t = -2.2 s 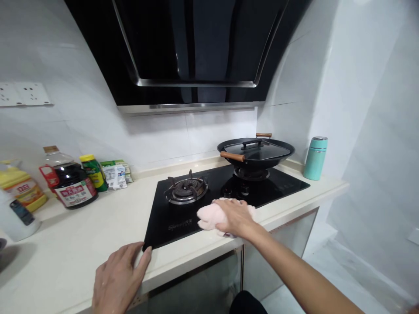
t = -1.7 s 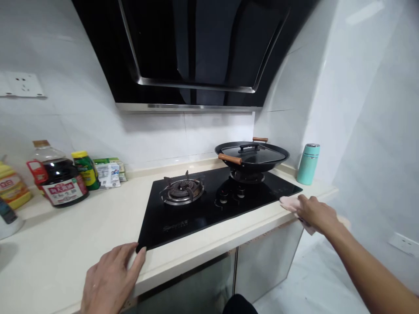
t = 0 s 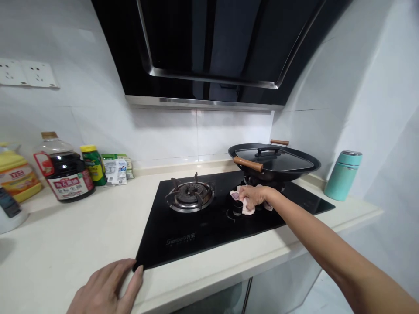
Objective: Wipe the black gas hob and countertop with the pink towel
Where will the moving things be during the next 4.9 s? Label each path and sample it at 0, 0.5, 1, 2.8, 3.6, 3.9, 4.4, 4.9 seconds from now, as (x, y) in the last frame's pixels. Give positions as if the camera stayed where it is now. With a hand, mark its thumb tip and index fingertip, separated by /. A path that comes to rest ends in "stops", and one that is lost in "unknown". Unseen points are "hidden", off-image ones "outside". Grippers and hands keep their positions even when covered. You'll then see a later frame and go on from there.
pink towel: (249, 200) (238, 195) (227, 191) (247, 190) (285, 212) (298, 244) (328, 235) (295, 216)

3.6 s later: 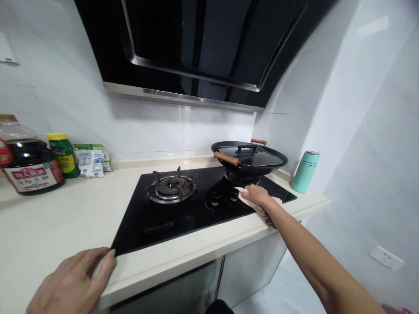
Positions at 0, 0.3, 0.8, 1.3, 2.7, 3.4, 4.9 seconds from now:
pink towel: (257, 203) (264, 229) (287, 221) (265, 207) (233, 218) (247, 217) (192, 217)
left hand: (110, 255)/(110, 257) (111, 255)/(111, 255) (110, 255)/(113, 250) (111, 254)/(112, 251) (109, 254)/(111, 253) (114, 254)/(113, 251) (198, 205)/(197, 194)
right hand: (242, 194)/(245, 196) (252, 217)/(254, 218) (286, 195)/(282, 199) (287, 202)/(287, 193) (237, 215)/(239, 208) (241, 219)/(254, 211) (257, 202)/(255, 205)

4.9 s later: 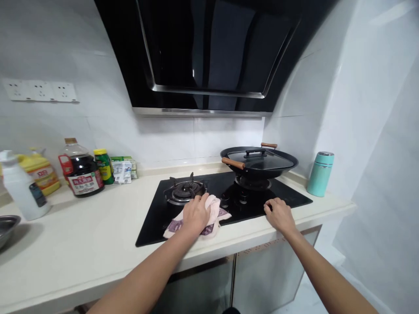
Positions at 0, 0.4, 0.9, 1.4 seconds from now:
pink towel: (204, 216) (209, 207) (210, 216) (188, 224)
left hand: (209, 205)/(208, 196) (218, 193)/(217, 191) (219, 209)/(220, 206) (202, 219)/(198, 208)

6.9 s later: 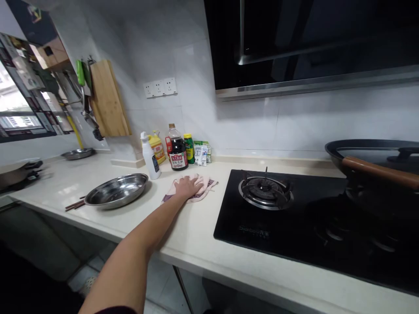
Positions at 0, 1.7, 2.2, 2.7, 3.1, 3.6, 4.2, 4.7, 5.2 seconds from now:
pink towel: (194, 188) (141, 239) (212, 267) (284, 295) (215, 261) (249, 270) (325, 306) (258, 274) (288, 284)
left hand: (203, 183)/(197, 179) (128, 256)/(140, 224) (203, 282)/(213, 246) (281, 302)/(291, 278) (202, 261)/(215, 246) (233, 279)/(251, 251) outside/(339, 280) (238, 252)/(237, 232) (234, 240)/(231, 236)

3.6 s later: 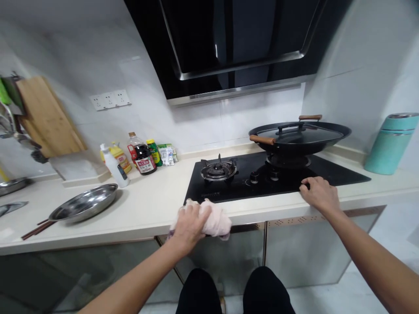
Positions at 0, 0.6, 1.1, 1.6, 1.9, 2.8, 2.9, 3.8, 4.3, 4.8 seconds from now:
pink towel: (209, 220) (244, 215) (214, 219) (230, 215) (288, 208) (244, 210) (249, 210) (273, 180) (283, 168) (295, 181)
left hand: (201, 230)/(208, 207) (251, 228)/(249, 200) (198, 208)/(198, 199) (196, 203)/(195, 204) (196, 203)/(196, 204) (199, 206)/(197, 200) stops
right hand: (303, 185)/(302, 184) (251, 225)/(246, 201) (211, 223)/(204, 204) (241, 214)/(230, 208) (297, 213)/(292, 195) (253, 222)/(246, 200) (263, 221)/(255, 199) unknown

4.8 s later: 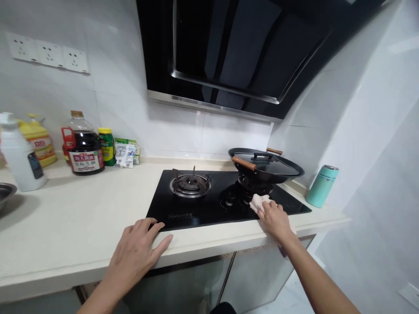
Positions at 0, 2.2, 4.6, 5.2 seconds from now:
pink towel: (264, 208) (251, 220) hidden (216, 195)
right hand: (260, 211)/(262, 209) (246, 226)/(250, 224) unknown

